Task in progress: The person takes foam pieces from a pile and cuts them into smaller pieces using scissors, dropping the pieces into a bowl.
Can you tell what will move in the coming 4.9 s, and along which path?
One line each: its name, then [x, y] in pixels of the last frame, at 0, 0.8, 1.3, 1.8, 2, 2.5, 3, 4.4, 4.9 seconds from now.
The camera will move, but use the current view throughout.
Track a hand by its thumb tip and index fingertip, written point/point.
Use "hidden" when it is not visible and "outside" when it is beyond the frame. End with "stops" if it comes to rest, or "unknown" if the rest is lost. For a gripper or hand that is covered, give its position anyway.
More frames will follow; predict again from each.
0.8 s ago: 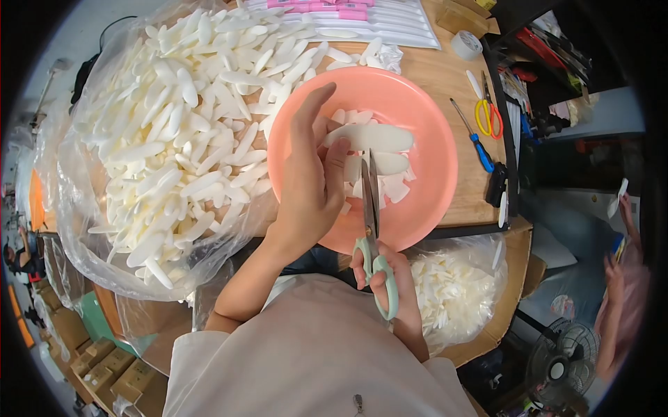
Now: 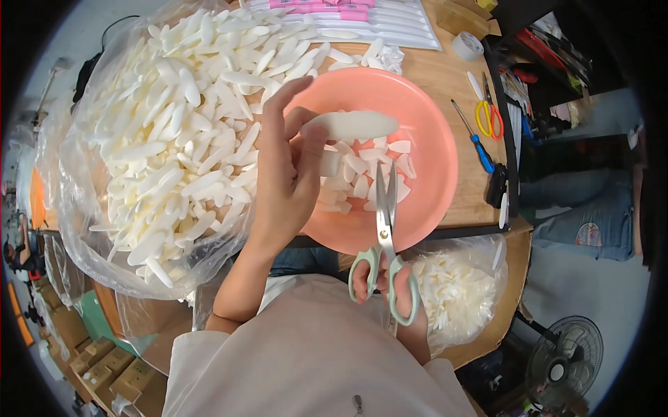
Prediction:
mint-green scissors: [385, 240] [381, 236] [383, 234] [363, 238] [374, 239] [391, 233] [379, 233] [383, 231] [377, 228]
white oval foam piece: [350, 125] [356, 165] hidden hidden hidden hidden hidden hidden hidden
white oval foam piece: hidden hidden hidden [352, 142] [369, 176] hidden hidden hidden hidden
white oval foam piece: hidden hidden hidden hidden hidden hidden [218, 120] [342, 169] hidden
white oval foam piece: hidden hidden hidden hidden hidden hidden hidden [254, 127] [258, 103]
left hand: [315, 131]/[300, 84] [353, 173]/[350, 126] [237, 142]/[233, 142] [320, 143]/[325, 156] [355, 174]/[353, 184] [275, 144]/[270, 134] [228, 124]/[220, 122] [329, 150]/[323, 139] [261, 119]/[255, 121]
right hand: [411, 271]/[360, 278] [356, 267]/[365, 263] [381, 267]/[359, 257] [342, 281]/[354, 257] [347, 281]/[359, 259] [368, 264]/[368, 261] [357, 265]/[361, 260] stops

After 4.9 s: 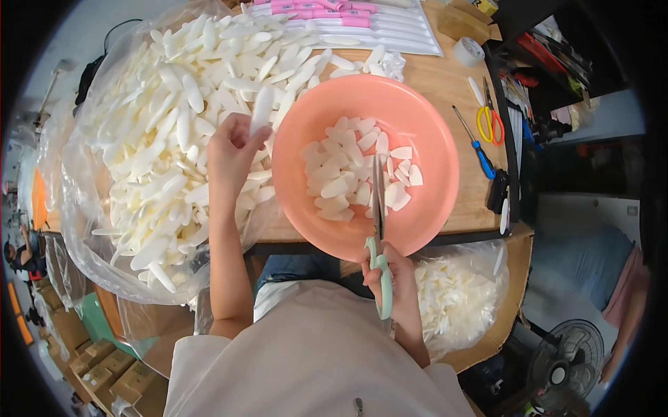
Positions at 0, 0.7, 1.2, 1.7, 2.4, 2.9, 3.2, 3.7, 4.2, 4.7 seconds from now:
white oval foam piece: [261, 111] [353, 181] hidden hidden hidden hidden hidden hidden hidden hidden
white oval foam piece: hidden hidden hidden [249, 105] [357, 173] hidden hidden hidden hidden hidden
white oval foam piece: hidden hidden hidden hidden hidden hidden [311, 116] [363, 178] hidden hidden
left hand: [264, 126]/[258, 129] [356, 186]/[353, 179] [268, 133]/[254, 132] [233, 114]/[224, 110] [359, 177]/[353, 167] [258, 118]/[254, 115] [296, 129]/[280, 112] [353, 184]/[337, 151] [246, 157]/[238, 149] [247, 129]/[245, 122]
right hand: [362, 270]/[364, 261] [360, 274]/[363, 266] [361, 268]/[366, 263] [351, 276]/[358, 263] [356, 268]/[364, 265] [359, 266]/[367, 261] [345, 280]/[356, 261] [352, 273]/[363, 267] [366, 267]/[368, 261] [352, 274]/[361, 264]

